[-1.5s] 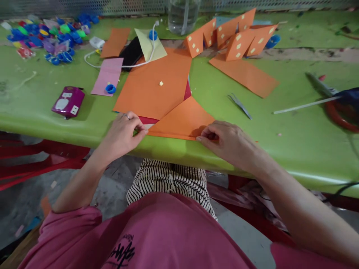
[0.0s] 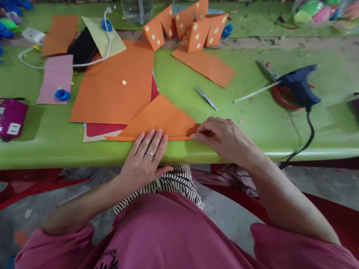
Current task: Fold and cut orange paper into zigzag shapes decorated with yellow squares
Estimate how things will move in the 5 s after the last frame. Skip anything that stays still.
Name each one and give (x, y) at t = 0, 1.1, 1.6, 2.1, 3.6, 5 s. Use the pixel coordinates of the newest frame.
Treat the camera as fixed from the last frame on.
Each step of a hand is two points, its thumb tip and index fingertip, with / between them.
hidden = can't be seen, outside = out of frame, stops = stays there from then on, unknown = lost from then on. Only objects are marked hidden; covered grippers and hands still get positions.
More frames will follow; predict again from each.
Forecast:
orange triangular paper: (160, 121) (159, 119) (159, 120) (162, 119) (163, 132) (162, 129)
left hand: (171, 166)/(169, 135) (175, 169)/(174, 138) (175, 166)/(174, 138) (173, 163)/(161, 135) (154, 152)/(157, 150) (147, 144)/(139, 146)
right hand: (191, 132)/(197, 138) (194, 130)/(204, 136) (202, 144)/(195, 133) (171, 150)/(169, 133) (177, 152)/(176, 148) (174, 141)/(182, 141)

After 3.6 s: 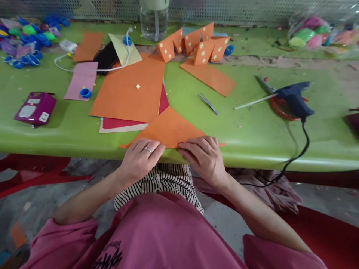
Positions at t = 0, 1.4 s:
left hand: (160, 147)/(163, 146) (154, 140)/(147, 141)
right hand: (181, 149)/(180, 145) (179, 139)/(185, 141)

